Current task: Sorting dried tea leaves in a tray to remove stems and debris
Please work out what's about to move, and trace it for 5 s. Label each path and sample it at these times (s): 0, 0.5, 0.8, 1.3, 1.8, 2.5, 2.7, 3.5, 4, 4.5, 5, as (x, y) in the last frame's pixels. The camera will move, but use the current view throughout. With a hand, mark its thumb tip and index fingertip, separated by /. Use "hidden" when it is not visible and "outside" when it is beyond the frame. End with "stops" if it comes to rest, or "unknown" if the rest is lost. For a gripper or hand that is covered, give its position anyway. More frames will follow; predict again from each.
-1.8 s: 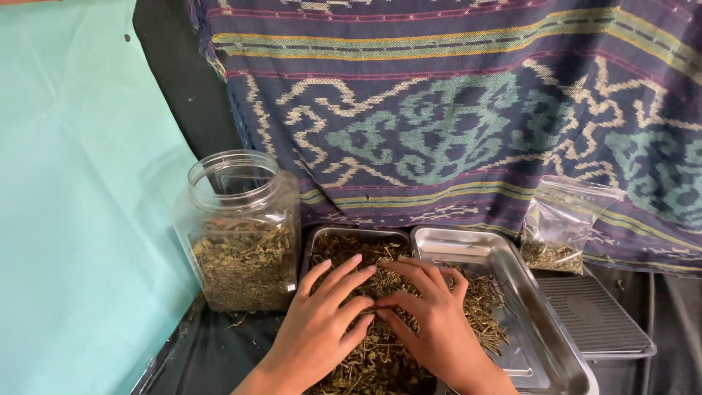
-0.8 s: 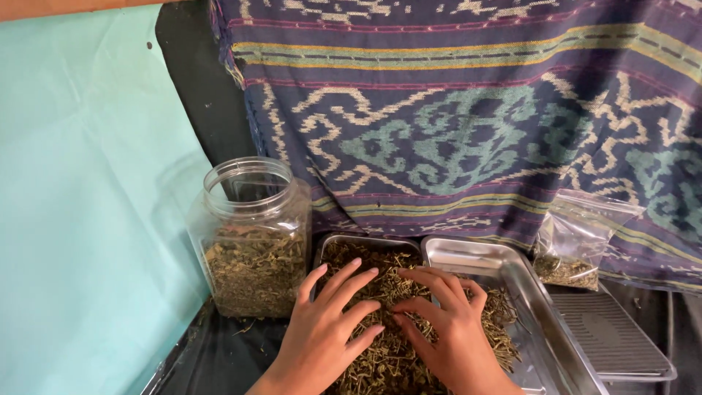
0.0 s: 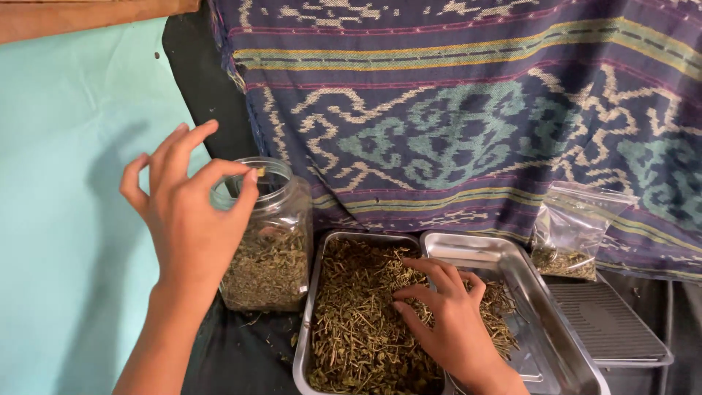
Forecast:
left hand: (246, 173)/(249, 180) (376, 284)/(369, 252) (384, 276)/(386, 250) (368, 272)/(373, 263) (360, 279)/(370, 269) (372, 292)/(378, 278) (382, 298)/(385, 291) (377, 291)/(379, 275) (368, 293)/(374, 286) (369, 289)/(375, 279) (373, 292)/(377, 286)
right hand: (397, 305)/(395, 299) (395, 316)/(409, 279) (399, 302)/(407, 279) (400, 284)/(399, 258) (395, 287)/(393, 286) (394, 302)/(396, 304) (393, 302)/(393, 301) (397, 293)/(394, 287) (439, 283)/(435, 277) (382, 310)/(384, 307) (396, 294)/(392, 291)

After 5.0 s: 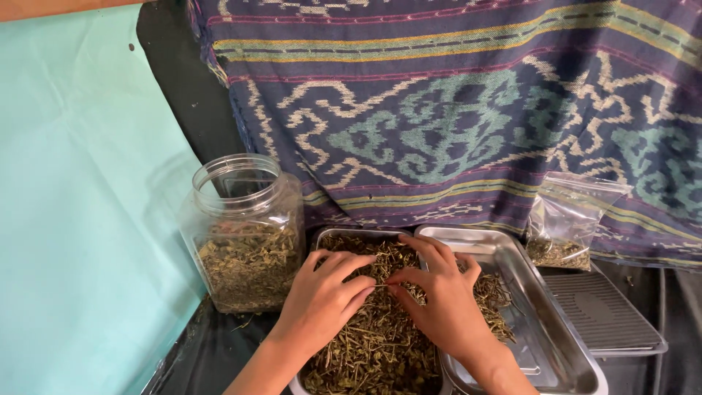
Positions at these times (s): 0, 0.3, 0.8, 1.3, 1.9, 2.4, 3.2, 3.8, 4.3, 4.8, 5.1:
left hand: (368, 289)/(373, 283) (372, 289)/(375, 276) (364, 283)/(365, 281) (364, 283)/(364, 276) (356, 275)/(355, 266) (361, 272)/(361, 269) (387, 299)/(383, 293) (375, 286)/(375, 282) (389, 299)/(388, 286) (383, 293)/(381, 288) (379, 287)/(378, 282)
right hand: (392, 291)/(388, 288) (393, 289)/(390, 285) (435, 277)/(444, 277) (384, 318)/(387, 317) (379, 375)/(382, 360) (389, 330)/(391, 330) (392, 296)/(393, 296) (395, 357)/(401, 343) (390, 302)/(392, 303) (390, 296)/(392, 293) (392, 293)/(393, 290)

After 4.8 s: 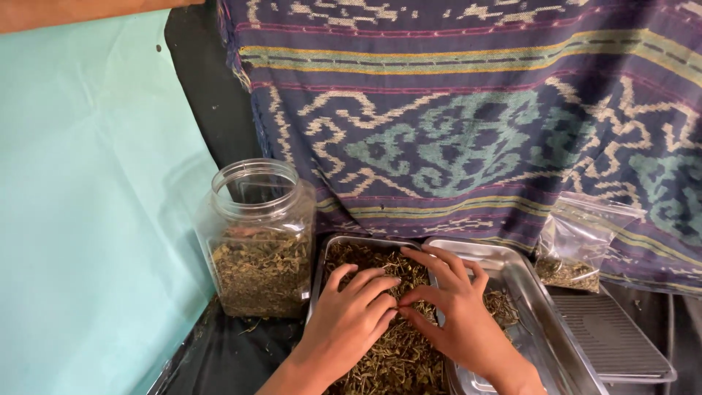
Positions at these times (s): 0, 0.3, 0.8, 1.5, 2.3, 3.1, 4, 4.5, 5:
small dried tea leaf: (398, 308) (396, 299) (261, 180) hidden hidden hidden hidden hidden hidden
left hand: (394, 309)/(392, 303) (391, 303)/(390, 298) (261, 186)/(258, 189) (370, 295)/(375, 287) (378, 302)/(382, 289) (370, 301)/(365, 299) (379, 307)/(379, 304) (391, 314)/(387, 310) (391, 308)/(387, 302)
right hand: (401, 312)/(403, 309) (403, 309)/(404, 306) (401, 311)/(402, 309) (399, 318)/(397, 301) (389, 321)/(388, 305) (428, 297)/(413, 279) (409, 307)/(409, 305) (403, 307)/(394, 306) (405, 296)/(401, 289)

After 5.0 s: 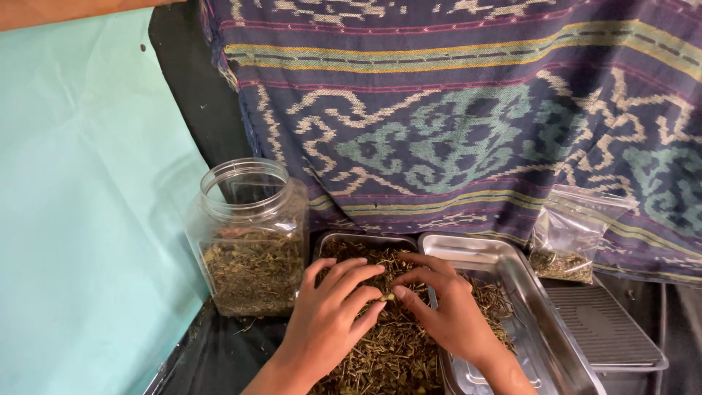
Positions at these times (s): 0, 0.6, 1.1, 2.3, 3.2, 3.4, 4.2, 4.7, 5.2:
green dried tea leaf: (388, 296) (255, 180) hidden hidden hidden hidden hidden hidden hidden
left hand: (382, 304)/(378, 298) (247, 180)/(238, 188) (387, 372)/(357, 300) (356, 387)/(324, 320) (372, 293)/(369, 291) (367, 287)/(367, 285) (375, 298)/(376, 293) (387, 311)/(381, 309) (377, 305)/(377, 302)
right hand: (397, 291)/(392, 285) (397, 295)/(392, 292) (403, 295)/(398, 290) (401, 351)/(409, 300) (397, 304)/(398, 304) (397, 298)/(394, 296) (385, 326)/(388, 307) (388, 314)/(387, 307) (387, 311)/(390, 306)

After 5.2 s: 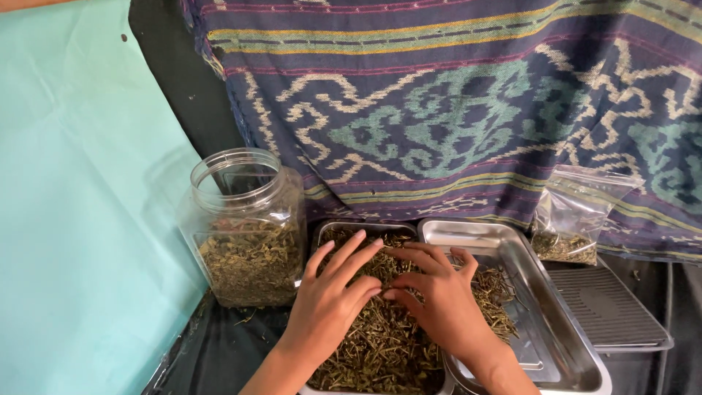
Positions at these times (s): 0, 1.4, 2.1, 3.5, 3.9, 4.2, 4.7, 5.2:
left hand: (376, 292)/(376, 288) (374, 287)/(370, 288) (374, 295)/(369, 290) (379, 302)/(374, 306) (380, 304)/(372, 308) (377, 298)/(371, 301) (381, 296)/(372, 295) (379, 290)/(375, 292)
right hand: (387, 297)/(390, 292) (395, 288)/(391, 285) (397, 307)/(400, 307) (445, 254)/(446, 254) (430, 260)/(428, 263) (415, 275)/(413, 280) (440, 261)/(445, 263) (423, 280)/(419, 281)

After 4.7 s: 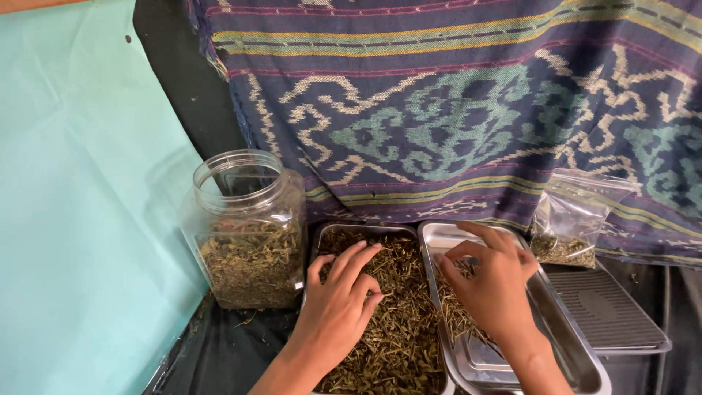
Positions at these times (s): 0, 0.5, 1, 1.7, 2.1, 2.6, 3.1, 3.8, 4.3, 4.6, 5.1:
dark tea stem: hidden hidden hidden hidden (384, 288) (425, 255) hidden hidden hidden hidden hidden
left hand: (381, 297)/(373, 297) (379, 291)/(375, 293) (365, 279)/(362, 277) (376, 289)/(379, 280) (376, 291)/(374, 284) (370, 285)/(370, 284) (372, 287)/(372, 289) (383, 299)/(382, 293) (369, 288)/(368, 288) (363, 283)/(367, 268) (366, 291)/(359, 317)
right hand: (440, 262)/(445, 264) (423, 281)/(419, 283) (383, 317)/(391, 315) (379, 309)/(380, 307) (392, 283)/(392, 281) (435, 260)/(440, 265) (384, 332)/(396, 322) (389, 296)/(390, 297) (437, 262)/(437, 262) (451, 264)/(453, 268) (430, 272)/(428, 268)

